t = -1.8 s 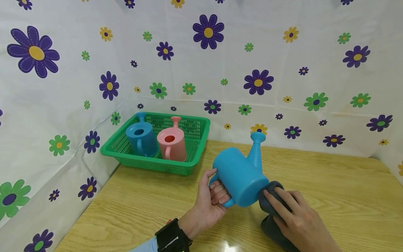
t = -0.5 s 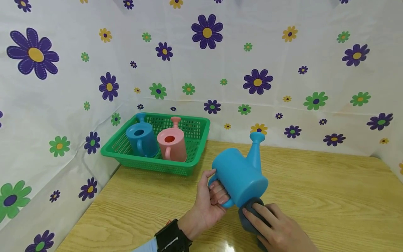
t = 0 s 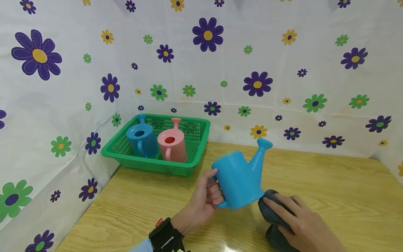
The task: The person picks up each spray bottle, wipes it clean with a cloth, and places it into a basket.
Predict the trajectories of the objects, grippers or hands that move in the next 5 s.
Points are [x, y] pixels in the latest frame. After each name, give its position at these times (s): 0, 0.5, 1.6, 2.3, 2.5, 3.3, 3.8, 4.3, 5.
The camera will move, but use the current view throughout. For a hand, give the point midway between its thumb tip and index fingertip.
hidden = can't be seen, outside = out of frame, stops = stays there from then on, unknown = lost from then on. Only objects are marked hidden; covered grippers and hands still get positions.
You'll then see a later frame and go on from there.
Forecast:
blue plastic watering can: [239, 179] [243, 194] [244, 195] [241, 185] [242, 184] [242, 186] [243, 185] [242, 185] [248, 193]
dark gray and yellow cloth: [277, 217] [280, 210] [266, 215] [269, 215] [268, 213] [272, 208] [273, 208] [274, 212] [294, 206]
left hand: [205, 176] [220, 196] [223, 207] [219, 200] [222, 197] [224, 206] [225, 208] [223, 206] [222, 212]
right hand: [255, 207] [264, 198] [244, 206] [247, 210] [250, 209] [251, 201] [253, 200] [255, 203] [267, 190]

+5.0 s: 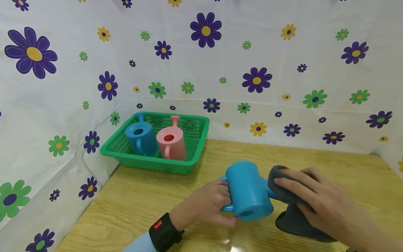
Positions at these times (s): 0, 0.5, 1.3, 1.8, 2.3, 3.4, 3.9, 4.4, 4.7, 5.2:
blue plastic watering can: [247, 190] [258, 205] [260, 213] [259, 215] [253, 187] [249, 185] [249, 186] [249, 198] [253, 204] [254, 206]
dark gray and yellow cloth: [293, 204] [288, 194] [289, 205] [290, 208] [281, 212] [279, 212] [278, 211] [280, 209] [283, 207] [286, 204]
left hand: [222, 209] [227, 219] [227, 221] [227, 220] [226, 209] [223, 208] [223, 210] [223, 214] [224, 217] [224, 219]
right hand: [267, 187] [252, 178] [246, 188] [247, 196] [243, 218] [244, 213] [243, 211] [246, 200] [249, 193] [253, 187]

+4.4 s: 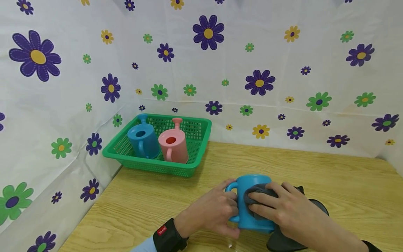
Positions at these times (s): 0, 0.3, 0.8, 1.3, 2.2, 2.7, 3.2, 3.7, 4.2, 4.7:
blue plastic watering can: [252, 202] [255, 208] [257, 210] [257, 210] [250, 200] [239, 187] [234, 187] [237, 198] [247, 212] [251, 215]
dark gray and yellow cloth: [283, 214] [287, 212] [290, 209] [291, 208] [284, 214] [281, 219] [281, 220] [282, 220] [290, 216] [291, 210]
left hand: [225, 218] [226, 221] [226, 223] [226, 224] [222, 216] [214, 205] [210, 206] [210, 216] [216, 227] [219, 230]
right hand: [249, 204] [252, 197] [256, 191] [257, 189] [253, 201] [253, 212] [253, 212] [253, 212] [259, 199] [264, 192]

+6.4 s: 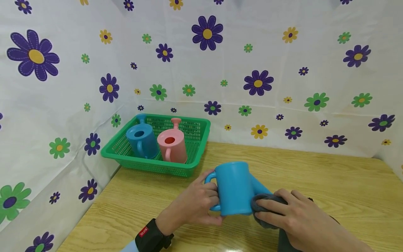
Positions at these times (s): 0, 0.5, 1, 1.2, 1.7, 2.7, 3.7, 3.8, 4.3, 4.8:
blue plastic watering can: [235, 188] [241, 197] [247, 207] [248, 209] [248, 212] [240, 196] [244, 203] [244, 203] [238, 195] [235, 192]
dark gray and yellow cloth: [283, 220] [285, 217] [289, 216] [290, 216] [290, 215] [282, 221] [289, 218] [289, 219] [295, 221] [297, 221]
left hand: [209, 207] [212, 214] [216, 222] [217, 224] [217, 225] [213, 214] [215, 220] [214, 220] [211, 213] [209, 212]
right hand: [257, 212] [260, 207] [262, 197] [265, 192] [266, 190] [260, 210] [263, 205] [264, 206] [272, 210] [275, 211]

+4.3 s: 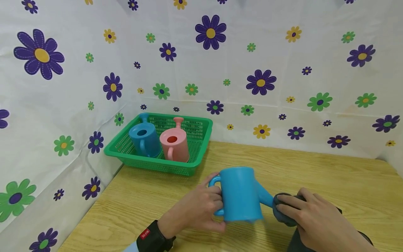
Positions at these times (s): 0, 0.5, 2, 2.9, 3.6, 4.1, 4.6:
blue plastic watering can: [241, 194] [238, 191] [203, 142] [193, 133] [190, 121] [188, 139] [188, 142]
dark gray and yellow cloth: [298, 220] [300, 221] hidden [324, 221] stops
left hand: [213, 212] [211, 211] [194, 165] [187, 153] [187, 137] [178, 143] [184, 141]

